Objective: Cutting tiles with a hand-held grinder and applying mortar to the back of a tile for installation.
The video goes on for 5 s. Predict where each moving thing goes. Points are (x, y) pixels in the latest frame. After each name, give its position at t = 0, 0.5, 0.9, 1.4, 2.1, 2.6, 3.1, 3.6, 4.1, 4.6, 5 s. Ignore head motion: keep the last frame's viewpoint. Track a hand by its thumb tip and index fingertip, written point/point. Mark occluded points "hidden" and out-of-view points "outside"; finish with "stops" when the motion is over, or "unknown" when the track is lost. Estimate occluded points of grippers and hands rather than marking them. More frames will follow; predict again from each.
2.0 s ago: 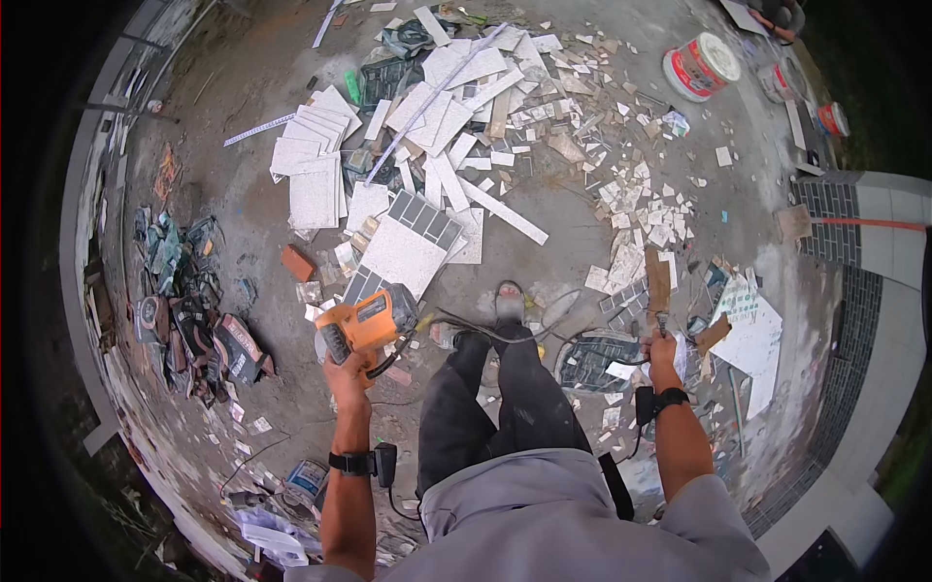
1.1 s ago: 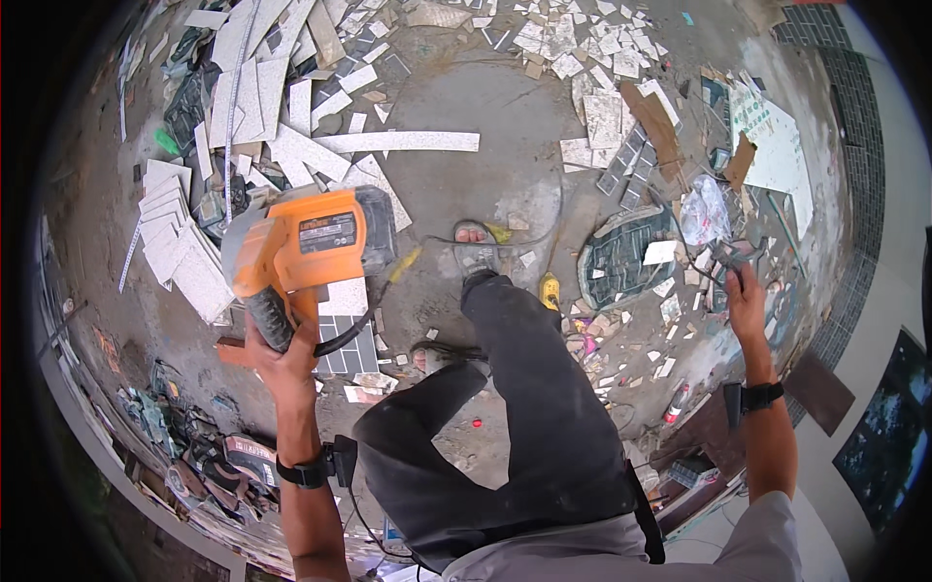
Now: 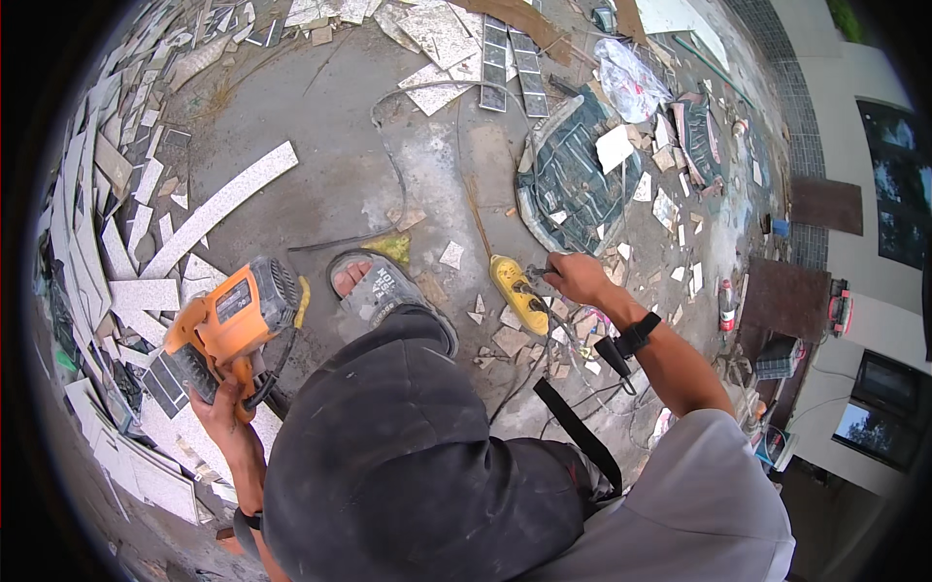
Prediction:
orange and grey hand-held tile cutter: (236, 320) (243, 335) (240, 347) (235, 352) (159, 311) (110, 332) (125, 403) (136, 413) (138, 412) (145, 404) (177, 357)
black power plug with cord: (540, 272) (522, 273) (518, 272) hidden hidden hidden hidden hidden hidden hidden hidden
left hand: (228, 378)/(215, 359) (243, 393)/(227, 370) (244, 400)/(228, 379) (256, 381)/(237, 364) (215, 308)/(178, 302) (278, 405)/(231, 426) unknown
right hand: (546, 278)/(556, 272) (531, 274)/(544, 275) (530, 275)/(536, 276) (531, 273)/(539, 265) (144, 289)/(151, 282) (102, 331)/(105, 323) (125, 393)/(124, 391) (134, 403)/(133, 401) (137, 401)/(136, 400) (144, 392)/(143, 390) (181, 343)/(178, 342)

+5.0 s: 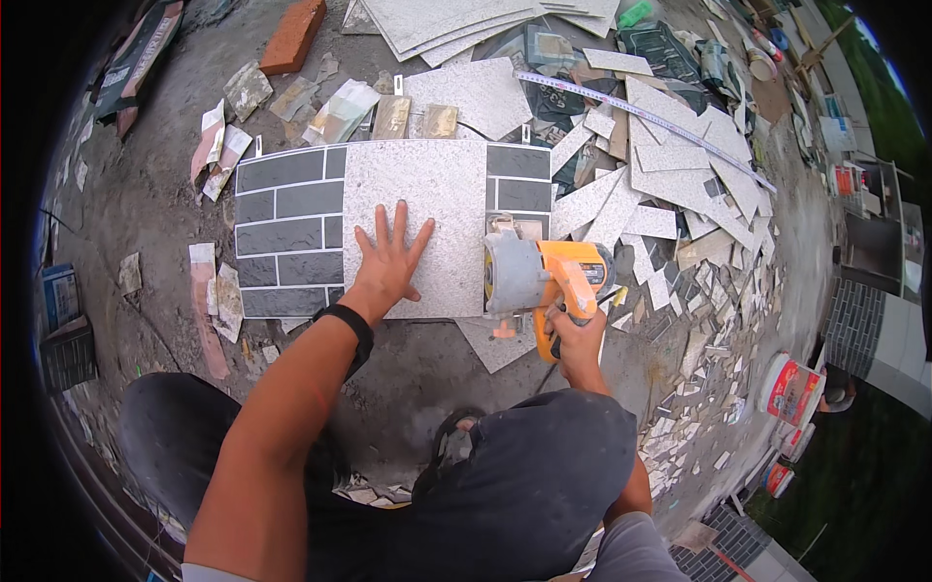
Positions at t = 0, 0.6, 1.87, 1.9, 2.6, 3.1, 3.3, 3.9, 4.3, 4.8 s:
orange and grey hand-held tile cutter: (545, 279) (587, 342) (602, 319) (611, 336) (589, 340) (603, 354) (607, 364) (642, 348) (640, 342) (626, 347)
white speckled square tile: (414, 227) (411, 227) (177, 232) stops
dark grey brick-pattern tile: (393, 228) (393, 228) (396, 203) (407, 210) (369, 200) (399, 220) (416, 216) (478, 223) (484, 231) (478, 216)
left hand: (413, 300)/(429, 221) (438, 309)/(485, 253) (252, 254)/(234, 247) (267, 252)/(243, 246) (223, 246)/(220, 246) (251, 246)/(233, 245) (268, 238)/(251, 231) (331, 225)/(302, 201) (296, 323)/(296, 252) (266, 281)/(274, 217)
right hand: (553, 312)/(555, 304) (593, 380)/(598, 365) (617, 359)/(618, 345) (619, 357)/(620, 344) (593, 368)/(594, 348) (613, 376)/(617, 360) (614, 389)/(617, 378) (655, 379)/(658, 364) (653, 373)/(657, 359) (641, 379)/(646, 365)

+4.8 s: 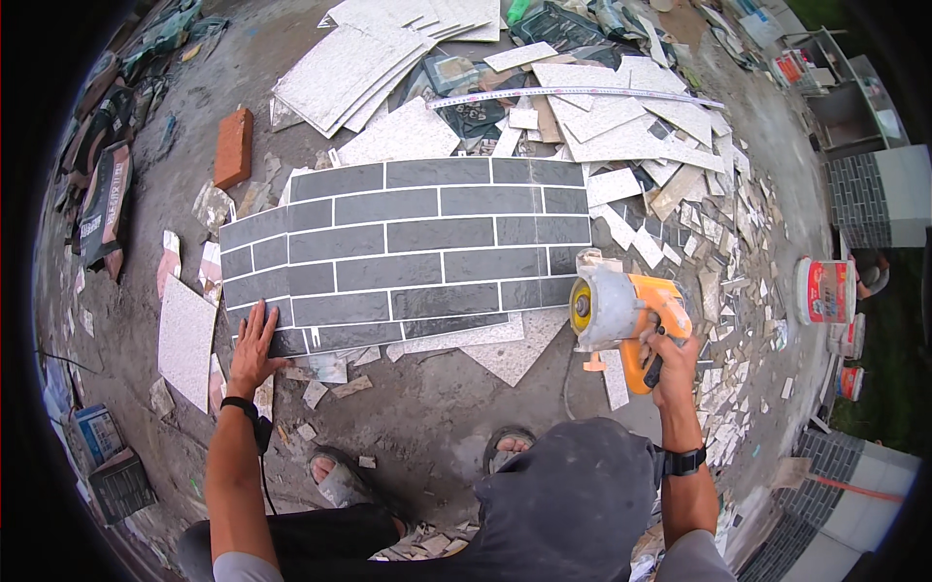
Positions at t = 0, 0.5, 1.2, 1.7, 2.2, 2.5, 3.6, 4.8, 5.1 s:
orange and grey hand-held tile cutter: (626, 311) (616, 317) (643, 323) (624, 199) (604, 168) (601, 169) hidden (597, 199) (599, 209)
dark grey brick-pattern tile: (440, 244) (430, 238) (458, 255) stops
left hand: (284, 368)/(273, 309) (312, 238)/(282, 210) (373, 272)/(330, 222) (439, 319)/(419, 246) (441, 319)/(420, 246) unknown
right hand: (653, 336)/(654, 321) (640, 347)/(639, 329) (662, 353)/(661, 341) (640, 211)/(640, 207) (617, 179)/(616, 178) (616, 181)/(615, 177) unknown

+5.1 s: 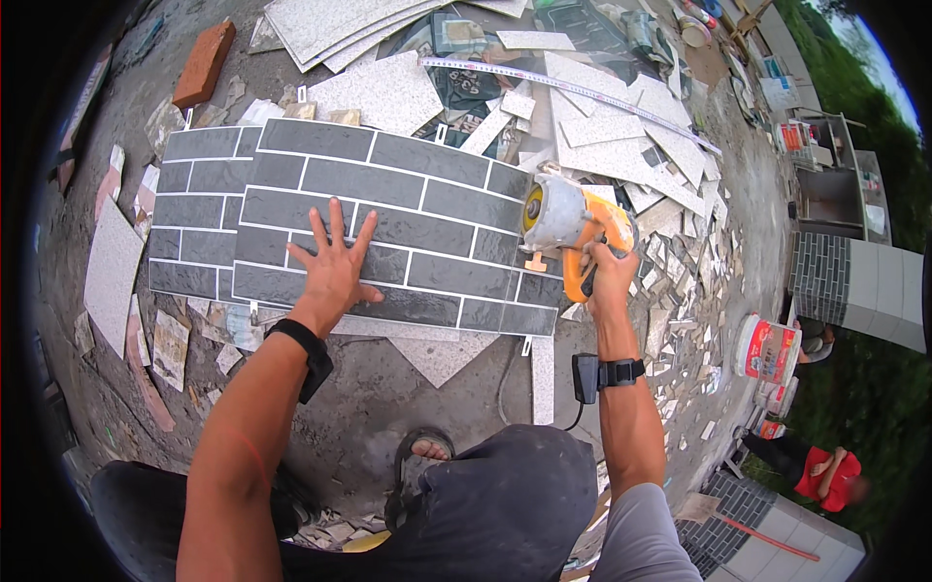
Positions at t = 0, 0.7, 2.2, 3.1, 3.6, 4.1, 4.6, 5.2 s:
orange and grey hand-held tile cutter: (575, 223) (572, 246) (564, 285) (711, 372) (576, 299) (565, 299) stops
right hand: (594, 244)/(595, 239) (590, 266)/(592, 261) (582, 310)/(585, 298) (726, 398)/(729, 385) (597, 326)/(600, 316) (583, 325)/(585, 313) stops

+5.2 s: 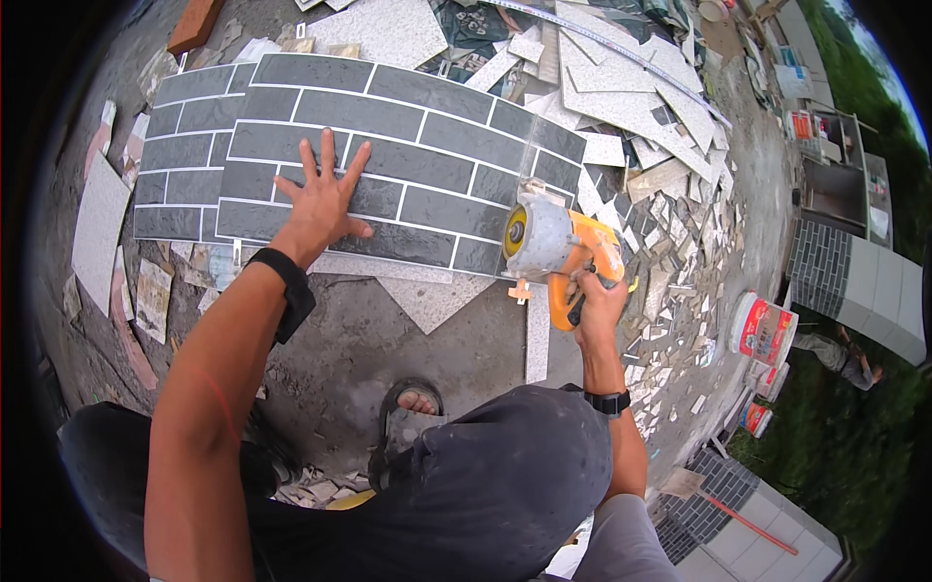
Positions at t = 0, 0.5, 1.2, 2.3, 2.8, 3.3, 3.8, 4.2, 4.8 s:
orange and grey hand-held tile cutter: (561, 244) (558, 253) (554, 271) (551, 280) (557, 289) (613, 300) (617, 299) (628, 315) (628, 315)
left hand: (355, 235)/(367, 147) (355, 235)/(368, 146) (359, 234)/(367, 146) (353, 233)/(368, 145) (355, 231)/(370, 143) (360, 235)/(361, 146) (375, 237)/(372, 149) (354, 212)/(357, 145) (246, 134)/(248, 106)
right hand: (579, 271)/(582, 263) (578, 281)/(583, 272) (572, 298)/(576, 288) (567, 306)/(570, 297) (567, 316)/(572, 304) (643, 311)/(635, 304) (661, 322)/(661, 319) (547, 307)/(550, 291) (491, 309)/(488, 301)

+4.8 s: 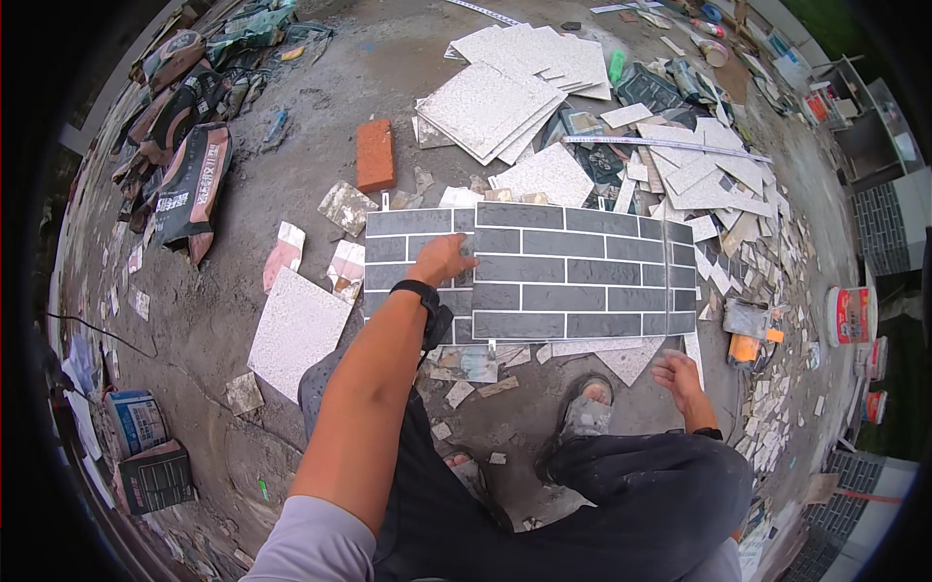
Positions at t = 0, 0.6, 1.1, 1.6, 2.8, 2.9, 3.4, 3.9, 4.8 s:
dark grey brick-pattern tile: (575, 271) (568, 278) (565, 284) (580, 283) (690, 197) (665, 205) (547, 287) (500, 279) (509, 284)
left hand: (474, 264)/(462, 243) (480, 232)/(465, 231) (486, 231)/(482, 239) (492, 242)/(491, 229) (511, 312)/(500, 295) (500, 293)/(488, 273) (430, 254)/(414, 260) (415, 222)/(390, 230) (476, 233)/(455, 213)
right hand: (668, 356)/(663, 353) (627, 343)/(617, 343) (627, 342)/(617, 344) (638, 336)/(629, 326) (809, 254)/(795, 234) (786, 254)/(772, 235) (629, 322)/(623, 317) (554, 350)/(544, 354) (547, 347)/(527, 353)

